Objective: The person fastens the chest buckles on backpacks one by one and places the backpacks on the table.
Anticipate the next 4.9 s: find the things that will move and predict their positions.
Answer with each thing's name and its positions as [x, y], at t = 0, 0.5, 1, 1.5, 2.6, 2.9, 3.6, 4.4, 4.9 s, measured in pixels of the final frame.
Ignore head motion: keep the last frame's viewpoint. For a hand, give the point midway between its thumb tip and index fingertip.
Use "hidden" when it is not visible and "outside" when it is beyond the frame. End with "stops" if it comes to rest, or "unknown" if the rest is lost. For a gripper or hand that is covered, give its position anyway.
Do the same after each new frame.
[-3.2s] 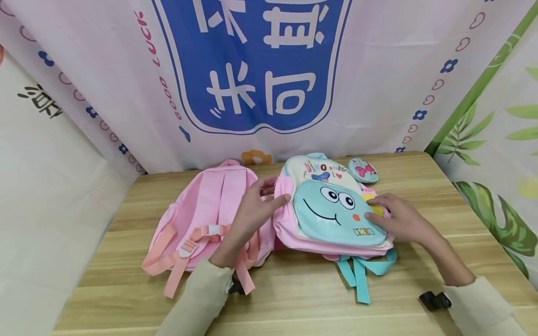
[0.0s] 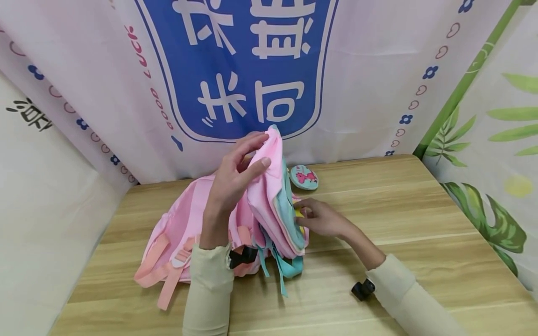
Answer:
pink cartoon backpack with teal straps: [276, 199] [279, 198] [282, 198] [301, 196] [322, 194] [330, 193] [341, 195] [333, 202] [326, 208]
left hand: [261, 149] [269, 151] [280, 152] [302, 153] [329, 180] [312, 176] [294, 187] [282, 211] [281, 222]
right hand: [287, 213] [290, 204] [303, 176] [319, 155] [341, 155] [352, 156] [385, 164] [375, 185] [366, 203]

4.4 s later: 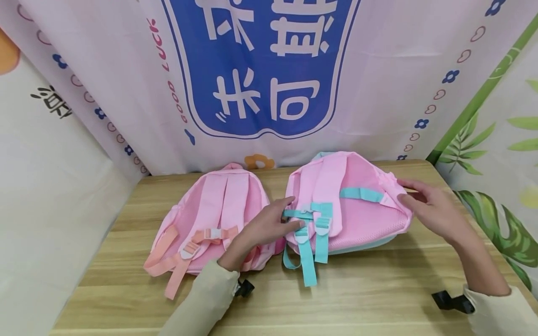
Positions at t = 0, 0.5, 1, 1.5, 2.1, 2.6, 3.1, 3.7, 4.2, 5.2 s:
pink cartoon backpack with teal straps: [344, 203] [336, 209] [329, 212] stops
left hand: [292, 210] [290, 221] [285, 222] [292, 211] [297, 196] [297, 199] [308, 209] [321, 228] [308, 223] [313, 218]
right hand: [388, 188] [377, 206] [369, 214] [343, 205] [304, 219] [310, 226] [327, 227] [335, 227] [346, 224] [334, 221]

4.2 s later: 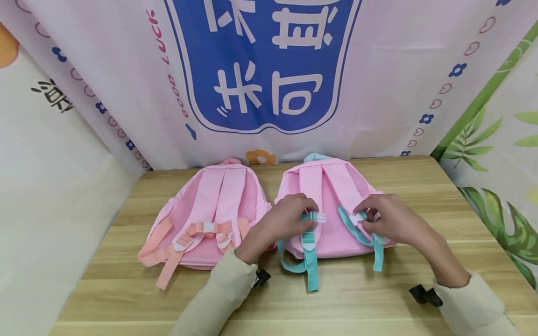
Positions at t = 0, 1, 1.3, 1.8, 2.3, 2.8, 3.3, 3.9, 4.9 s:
left hand: [310, 219] [315, 214] [318, 214] [319, 217] [319, 214] [319, 215] [322, 215] [322, 215] [319, 221]
right hand: [348, 221] [336, 217] [336, 215] [336, 216] [336, 216] [335, 215] [334, 214] [332, 216] [332, 224]

